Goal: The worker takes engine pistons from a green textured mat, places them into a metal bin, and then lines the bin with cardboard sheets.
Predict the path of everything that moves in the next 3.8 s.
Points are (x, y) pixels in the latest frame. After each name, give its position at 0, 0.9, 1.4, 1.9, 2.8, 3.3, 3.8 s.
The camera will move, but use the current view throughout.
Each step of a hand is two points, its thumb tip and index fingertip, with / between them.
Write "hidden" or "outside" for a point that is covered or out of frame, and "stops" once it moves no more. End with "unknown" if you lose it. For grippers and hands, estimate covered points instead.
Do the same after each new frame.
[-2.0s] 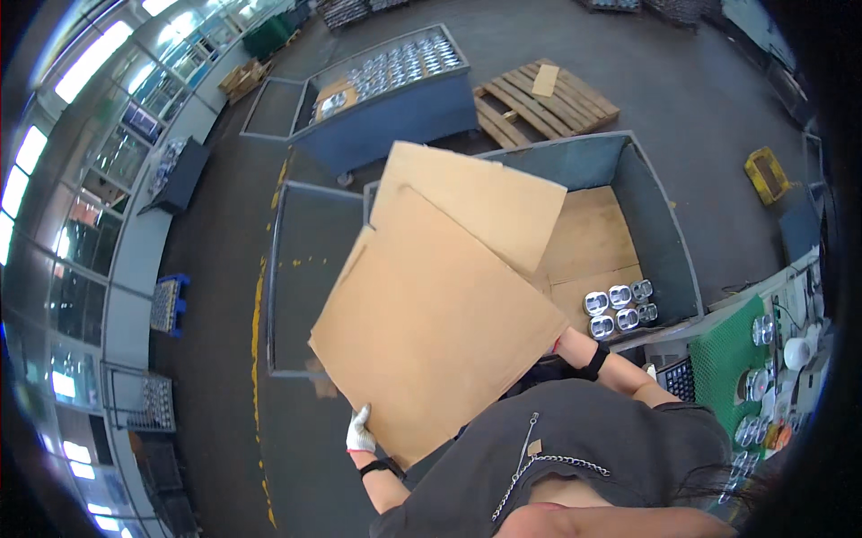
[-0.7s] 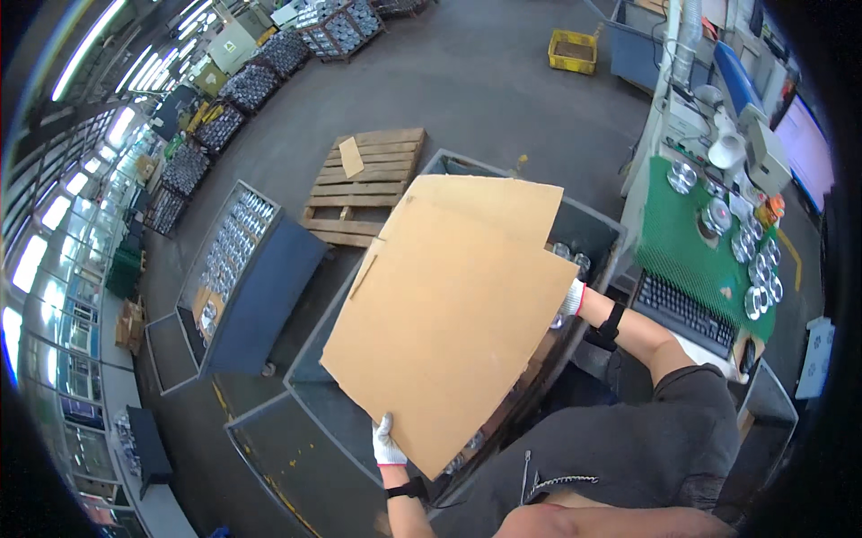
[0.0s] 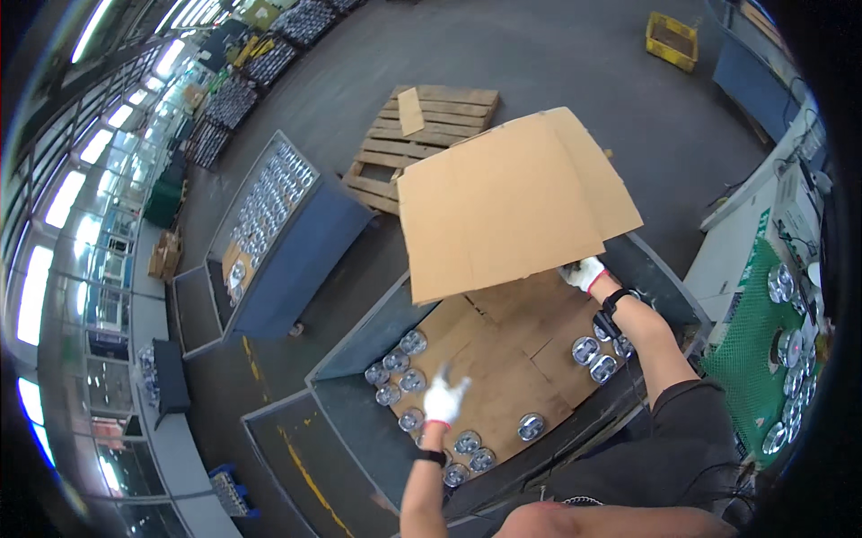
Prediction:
left hand: (468, 380)/(445, 364) outside outside outside (341, 523)/(341, 522) (288, 446)/(292, 446) (259, 382)/(264, 383)
right hand: (573, 240)/(569, 241) (493, 472)/(491, 473) outside (313, 497)/(322, 491) (337, 527)/(352, 522) (303, 488)/(314, 483) (276, 432)/(283, 433)

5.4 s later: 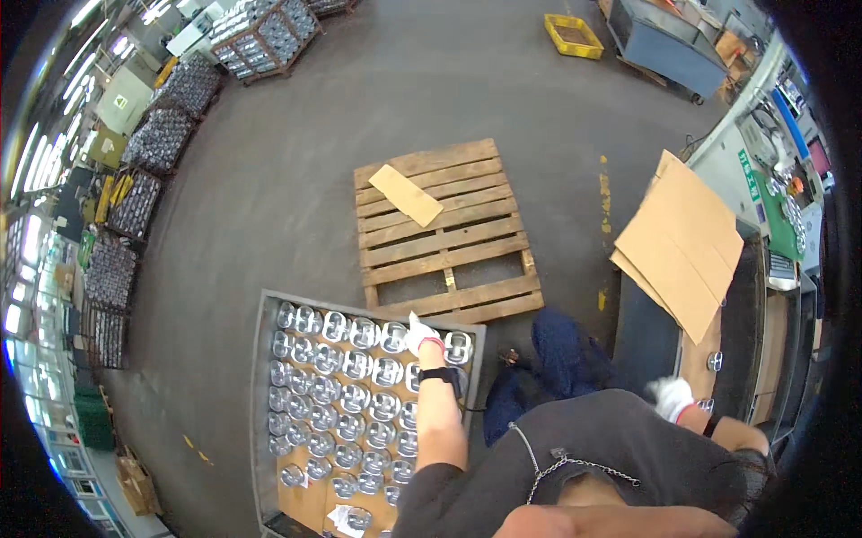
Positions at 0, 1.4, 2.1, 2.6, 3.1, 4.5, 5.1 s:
long cardboard strip: (405, 195) (411, 198) (408, 203) (431, 233) (447, 377) outside outside
left hand: (406, 312)/(417, 329) (386, 322)/(372, 343) (385, 340)/(379, 366) (427, 290)/(388, 305) (547, 399)/(513, 408) outside outside
right hand: (647, 410)/(650, 395) (438, 221)/(455, 203) (428, 230)/(432, 231) (452, 212)/(450, 210) (519, 381)/(517, 372) outside outside

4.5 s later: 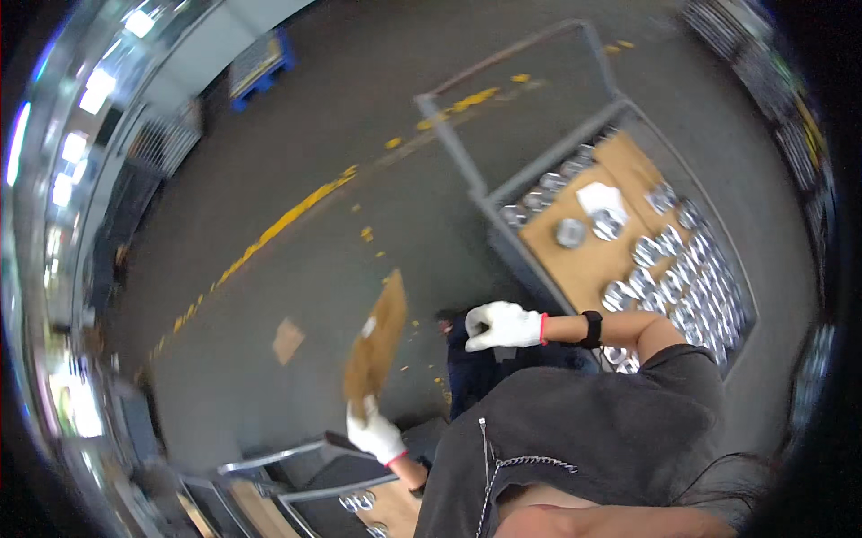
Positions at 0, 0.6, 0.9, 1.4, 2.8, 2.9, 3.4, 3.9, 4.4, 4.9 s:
long cardboard strip: (374, 343) (249, 353) (203, 358) (154, 414) outside outside (232, 529) (263, 516) stops
left hand: (367, 396)/(353, 393) (273, 369)/(269, 358) (215, 370)/(210, 368) (213, 441)/(218, 454) outside outside outside (256, 527)/(257, 527) stops
right hand: (470, 348)/(475, 333) (284, 334)/(262, 329) (221, 341)/(216, 342) (163, 387)/(166, 387) (221, 530)/(223, 531) (219, 527)/(218, 526) (209, 506)/(210, 503) (253, 476)/(255, 472) (254, 461)/(255, 459) (256, 462)/(257, 459)

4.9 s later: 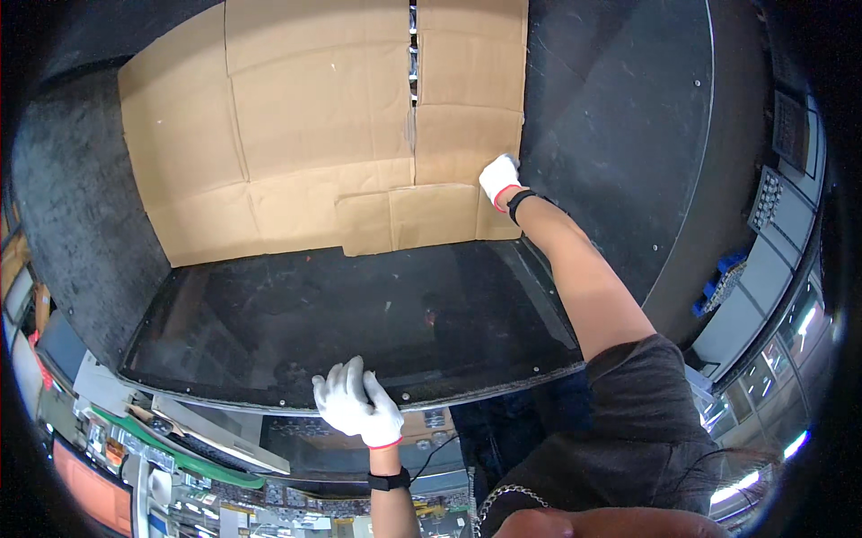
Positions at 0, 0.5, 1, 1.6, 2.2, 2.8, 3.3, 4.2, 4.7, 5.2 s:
long cardboard strip: (339, 215) (339, 215) (339, 215) (339, 215) (336, 220) (328, 220) (327, 217) (298, 234) (298, 234) hidden
left hand: (366, 376)/(359, 364) (368, 379)/(361, 368) (364, 377)/(358, 365) (366, 376)/(359, 365) (370, 378)/(363, 366) (375, 374)/(367, 364) (377, 374)/(370, 366) (380, 360)/(378, 356) (415, 416)/(394, 399) (406, 477)/(409, 469)
right hand: (496, 183)/(498, 179) (495, 134)/(524, 125) (492, 130)/(524, 107) (516, 180)/(517, 182) (513, 187)/(513, 187) (522, 190)/(525, 190) (363, 255)/(357, 250) (401, 325)/(389, 316) (436, 342)/(435, 331) (426, 224)/(424, 209)

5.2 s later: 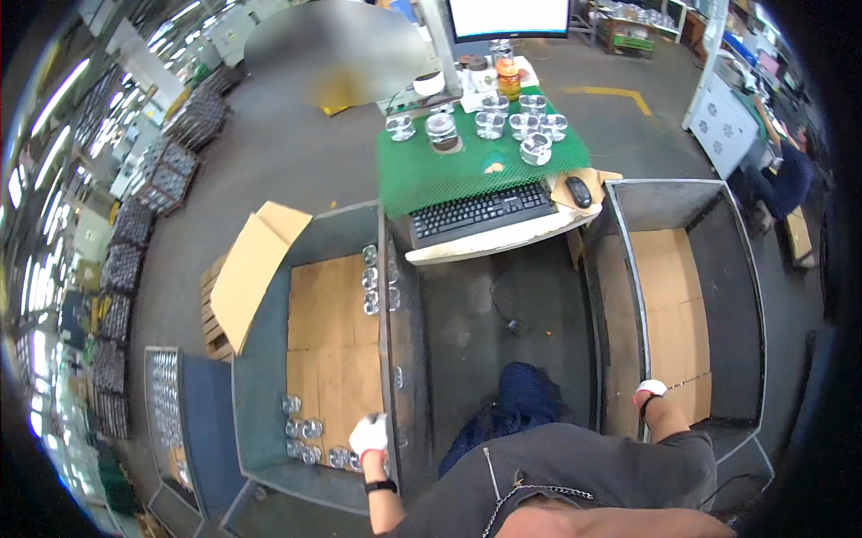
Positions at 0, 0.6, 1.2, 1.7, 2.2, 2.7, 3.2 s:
silver engine piston: (489, 124) (489, 124) (455, 163) (383, 177) (476, 178) (452, 157) (432, 141)
silver engine piston: (440, 128) (440, 128) (440, 128) (440, 128) (422, 137) (403, 146) (366, 250)
left hand: (385, 414)/(379, 416) (412, 248)/(410, 245) (389, 229)/(397, 235) (363, 185)/(382, 183) (445, 156)/(432, 147) (423, 165)/(402, 157) (383, 271)/(368, 266)
right hand: (637, 403)/(640, 401) (481, 146)/(481, 141) (455, 175)/(460, 174) (407, 182)/(406, 175) (488, 174)/(481, 181) (450, 158)/(455, 132) (434, 152)/(437, 139)

